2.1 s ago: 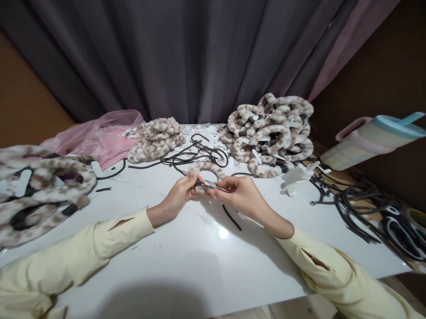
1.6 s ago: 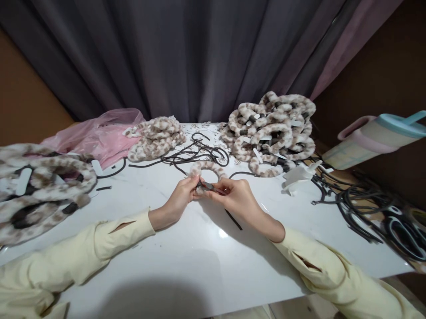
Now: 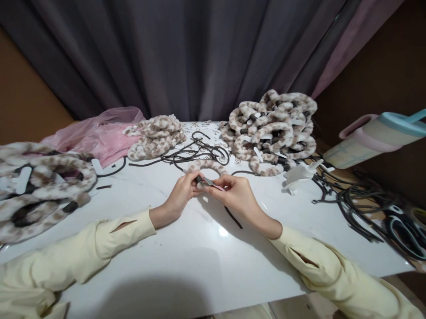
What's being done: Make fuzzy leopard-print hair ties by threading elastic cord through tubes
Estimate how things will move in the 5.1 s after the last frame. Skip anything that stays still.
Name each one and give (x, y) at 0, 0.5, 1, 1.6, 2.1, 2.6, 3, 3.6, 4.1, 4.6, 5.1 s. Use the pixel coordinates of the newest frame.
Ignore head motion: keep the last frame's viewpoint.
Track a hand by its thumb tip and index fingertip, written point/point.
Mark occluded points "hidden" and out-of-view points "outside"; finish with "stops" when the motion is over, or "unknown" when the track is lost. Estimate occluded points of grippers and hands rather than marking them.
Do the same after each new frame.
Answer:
fuzzy leopard-print ring: (206, 175) (205, 174) (203, 172) (210, 182) (205, 206) (203, 223) (203, 228) (202, 230) (205, 226) (198, 228) (196, 226)
pink thread snips: (213, 184) (210, 184) (214, 183) (234, 174) (237, 177) (240, 183) stops
left hand: (202, 171)/(205, 178) (202, 173)/(206, 180) (207, 172)/(203, 181) (196, 154)/(208, 181) (205, 179)/(194, 188) (207, 188)/(204, 192) (214, 205)/(201, 210) (209, 206)/(211, 203) (190, 224)/(210, 215) (194, 204)/(208, 201) (197, 196)/(199, 204)
right hand: (206, 187)/(211, 190) (202, 185)/(207, 188) (204, 183)/(211, 187) (230, 175)/(236, 178) (213, 190)/(209, 181) (205, 201)/(205, 197) (208, 203)/(208, 205) (209, 202)/(208, 202) (212, 207)/(209, 210) (219, 207)/(207, 211) (210, 208)/(201, 197)

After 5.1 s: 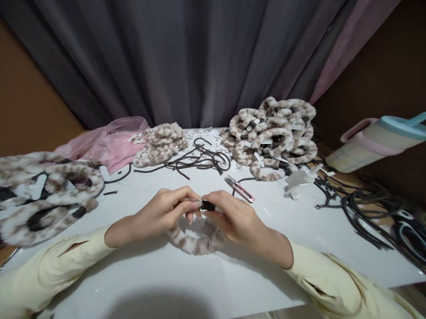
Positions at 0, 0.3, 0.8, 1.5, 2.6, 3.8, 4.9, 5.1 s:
fuzzy leopard-print ring: (197, 230) (194, 237) (197, 236) (194, 241) (195, 233) (173, 231) (170, 231) (169, 231)
black elastic cord: (234, 191) (234, 191) (234, 191) (234, 191) (234, 191) (234, 191) (234, 191) (226, 211)
left hand: (199, 201)/(200, 209) (205, 203)/(198, 219) (200, 207)/(200, 213) (199, 210)/(200, 217) (192, 215)/(200, 218) (187, 213)/(201, 206) (189, 214)/(197, 214) (189, 215)/(195, 213)
right hand: (210, 213)/(202, 202) (210, 224)/(198, 208) (209, 209)/(211, 195) (208, 208)/(211, 200) (216, 212)/(208, 210) (228, 188)/(225, 182) (219, 178)/(210, 179) (232, 188)/(223, 191)

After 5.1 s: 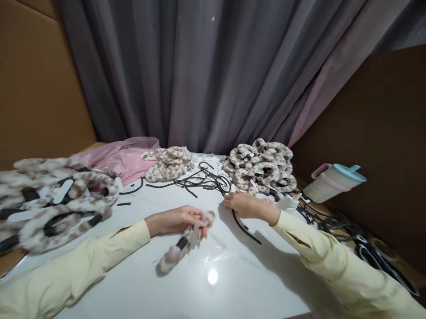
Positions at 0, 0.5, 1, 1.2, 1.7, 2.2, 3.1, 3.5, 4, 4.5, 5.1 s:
fuzzy leopard-print ring: (187, 241) (204, 136) (209, 103) (198, 179) (199, 224) (205, 226) (214, 230) (211, 233) (210, 232) (209, 232) (222, 196)
black elastic cord: (239, 222) (255, 141) (300, 109) (314, 144) (282, 199) (259, 203) (249, 208) (253, 204) (258, 211) (260, 216) (299, 207)
left hand: (206, 226)/(208, 227) (198, 113)/(200, 120) (204, 81)/(210, 99) (210, 162)/(202, 169) (206, 236)/(214, 237) (216, 223)/(216, 230) (216, 224)/(223, 227) (217, 220)/(218, 231) (214, 212)/(216, 225) (219, 220)/(216, 222) (228, 191)/(222, 194)
right hand: (235, 208)/(227, 210) (256, 131)/(253, 130) (283, 99)/(273, 92) (277, 137)/(272, 129) (269, 198)/(262, 195) (239, 205)/(231, 203) (240, 198)/(239, 181) (241, 203)/(233, 190) (244, 195)/(239, 195) (240, 198)/(236, 197) (251, 189)/(245, 195)

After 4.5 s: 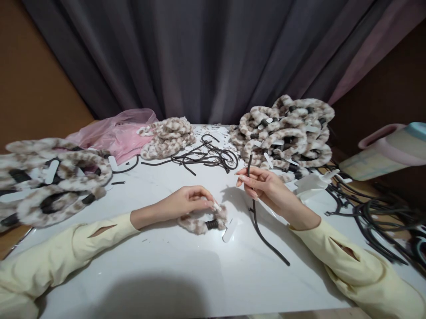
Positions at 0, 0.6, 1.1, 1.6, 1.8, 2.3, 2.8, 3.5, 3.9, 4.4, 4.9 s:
fuzzy leopard-print ring: (202, 215) (218, 175) (210, 200) (210, 199) (209, 200) (212, 198) (222, 194) (235, 202) (230, 199) (213, 198) (227, 189)
black elastic cord: (255, 214) (286, 204) (226, 194) (235, 190) (231, 190) (237, 191) (233, 189) (235, 186) (234, 188) (223, 182) (225, 187)
left hand: (213, 204)/(213, 204) (226, 170)/(220, 173) (226, 192)/(225, 194) (235, 189)/(221, 194) (233, 179)/(220, 193) (235, 189)/(222, 193) (225, 194)/(217, 196) (227, 207)/(241, 196) (226, 196)/(226, 201) (218, 175)/(217, 182) (219, 189)/(226, 182)
right hand: (241, 178)/(238, 176) (257, 166)/(249, 174) (230, 192)/(226, 197) (231, 190)/(226, 196) (231, 190)/(228, 193) (235, 188)/(228, 194) (250, 180)/(233, 188) (239, 179)/(227, 183) (239, 183)/(224, 184) (228, 192)/(219, 193) (223, 194)/(227, 212)

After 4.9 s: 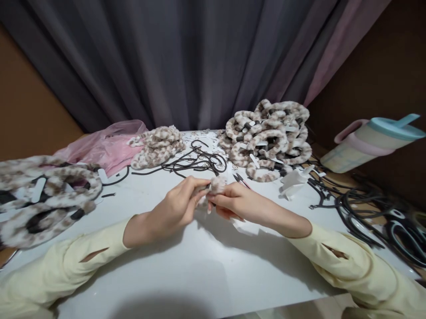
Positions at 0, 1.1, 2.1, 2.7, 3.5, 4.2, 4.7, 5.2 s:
fuzzy leopard-print ring: (210, 191) (213, 203) (200, 205) (202, 201) (201, 197) (203, 192) (207, 181) (200, 183)
black elastic cord: (208, 191) (217, 197) (228, 224) (206, 191) (208, 195) (209, 191) (207, 180) (208, 199)
left hand: (202, 193)/(209, 185) (198, 205)/(214, 210) (211, 225)/(219, 226) (211, 221)/(219, 222) (212, 212)/(213, 210) (207, 198)/(206, 203) (209, 175)/(206, 183) (201, 181)/(202, 192)
right hand: (208, 197)/(211, 214) (217, 205)/(228, 214) (222, 213)/(233, 218) (228, 206)/(215, 197) (223, 203)/(217, 207) (221, 200)/(212, 201) (208, 197)/(203, 184) (212, 196)/(220, 211)

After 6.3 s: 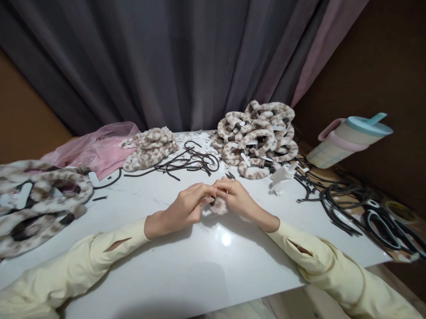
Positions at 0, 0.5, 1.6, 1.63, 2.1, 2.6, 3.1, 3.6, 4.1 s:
fuzzy leopard-print ring: (210, 203) (210, 185) (204, 196) (204, 196) (203, 204) (205, 199) (207, 194) (208, 183) (216, 176)
black elastic cord: (214, 198) (208, 189) (214, 192) (214, 192) (213, 202) (214, 194) (217, 191) (206, 178) (215, 179)
left hand: (205, 197)/(215, 199) (204, 182)/(208, 179) (207, 202)/(219, 200) (207, 203)/(218, 201) (210, 223)/(213, 237) (210, 210)/(215, 211) (214, 202)/(214, 200) (208, 173)/(201, 182) (217, 168)/(211, 178)
right hand: (209, 189)/(211, 199) (221, 193)/(219, 203) (219, 181)/(217, 177) (220, 183)/(218, 178) (216, 214)/(215, 205) (217, 204)/(215, 206) (225, 201)/(217, 201) (215, 196)/(211, 190) (206, 186)/(215, 205)

